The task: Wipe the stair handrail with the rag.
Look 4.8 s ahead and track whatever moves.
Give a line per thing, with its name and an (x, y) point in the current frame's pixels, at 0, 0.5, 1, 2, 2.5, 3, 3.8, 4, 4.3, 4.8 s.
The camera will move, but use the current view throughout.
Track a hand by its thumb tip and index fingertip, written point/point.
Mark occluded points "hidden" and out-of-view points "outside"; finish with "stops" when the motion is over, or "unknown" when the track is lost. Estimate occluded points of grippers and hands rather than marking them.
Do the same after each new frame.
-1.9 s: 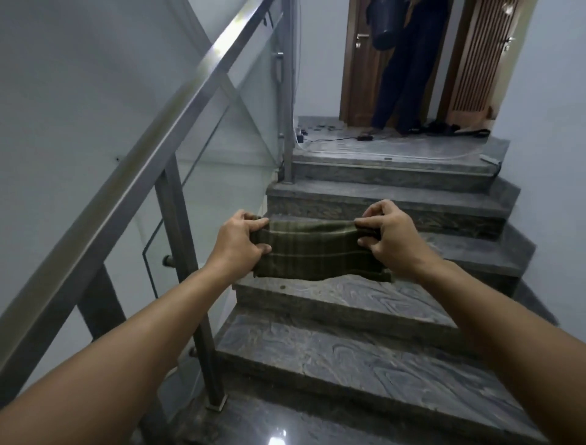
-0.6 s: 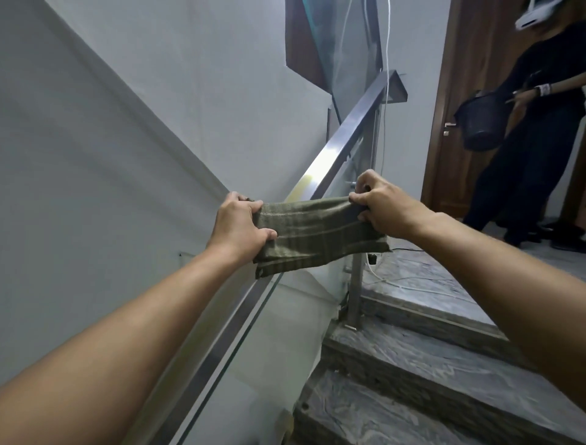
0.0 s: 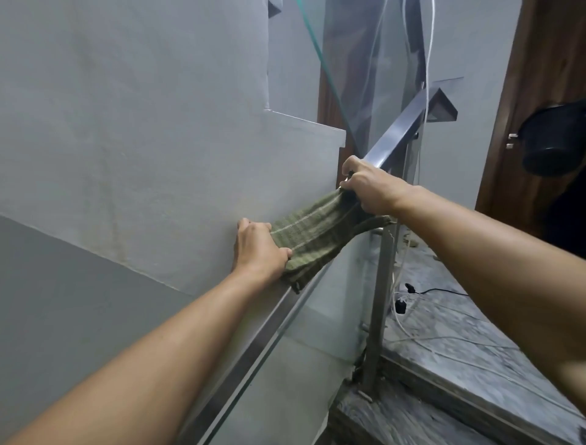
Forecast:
dark green plaid rag: (318, 233) (329, 221) (336, 219) (275, 298) (187, 417) outside outside hidden hidden hidden
left hand: (294, 247)/(269, 231) (317, 238)/(296, 233) (334, 233)/(317, 214) (266, 333)/(246, 292) outside/(145, 405) outside outside unknown
right hand: (362, 196)/(352, 193) (359, 184)/(341, 176) (365, 203)/(336, 186) (311, 276)/(275, 254) (233, 389)/(195, 349) outside outside unknown

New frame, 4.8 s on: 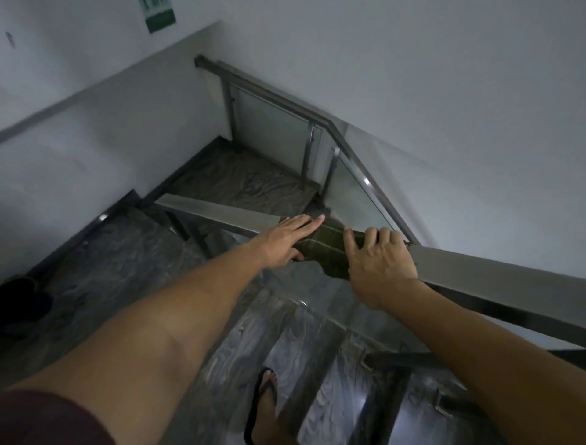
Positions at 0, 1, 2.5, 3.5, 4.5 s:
dark green plaid rag: (330, 247) (192, 212) (167, 203) (161, 201) (175, 213)
left hand: (300, 254)/(319, 214) (186, 216)/(193, 193) (156, 208)/(169, 191) (165, 203)/(170, 192) (188, 209)/(178, 211)
right hand: (344, 265)/(348, 222) (190, 215)/(197, 196) (167, 211)/(178, 198) (155, 208)/(162, 198) (173, 217)/(168, 217)

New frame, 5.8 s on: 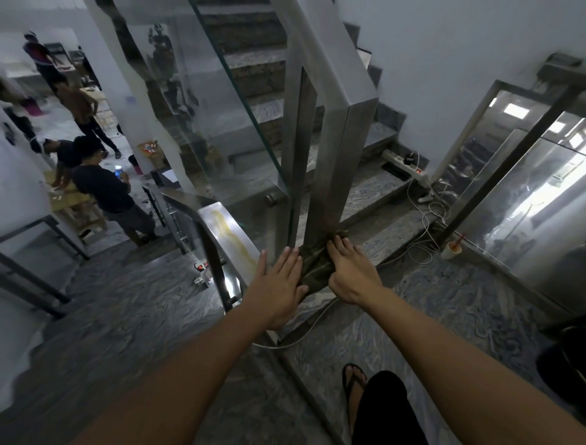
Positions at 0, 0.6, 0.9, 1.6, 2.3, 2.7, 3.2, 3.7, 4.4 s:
dark green plaid rag: (317, 264) (287, 272) (269, 272) (245, 252) (227, 230) (238, 243) (273, 280) (317, 268) (364, 251)
left hand: (308, 283)/(301, 253) (282, 294)/(278, 288) (255, 269)/(259, 261) (244, 240)/(243, 217) (227, 213)/(225, 197) (231, 234)/(225, 214) (263, 280)/(250, 248) (318, 303)/(305, 272) (350, 272)/(353, 254)
right hand: (333, 274)/(330, 239) (305, 282)/(312, 258) (282, 305)/(286, 280) (227, 310)/(253, 277) (202, 274)/(229, 230) (219, 300)/(236, 253) (300, 307)/(286, 284) (338, 274)/(333, 262) (386, 253)/(380, 248)

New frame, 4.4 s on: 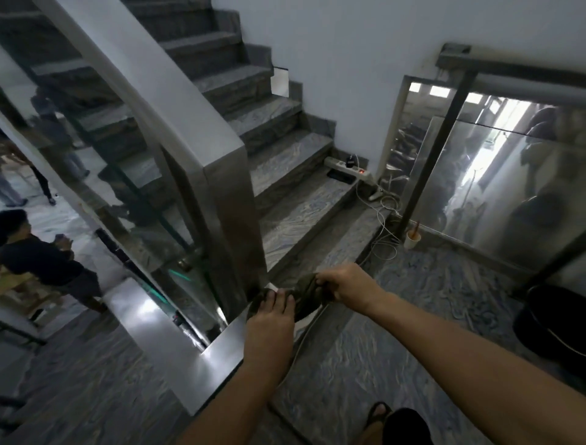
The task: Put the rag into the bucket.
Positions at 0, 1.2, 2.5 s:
dark green plaid rag: (302, 294) (564, 167) (559, 304)
left hand: (289, 325)/(291, 301) (534, 159)/(539, 153) (553, 288)/(552, 285)
right hand: (327, 288)/(319, 285) outside (583, 316)/(585, 317)

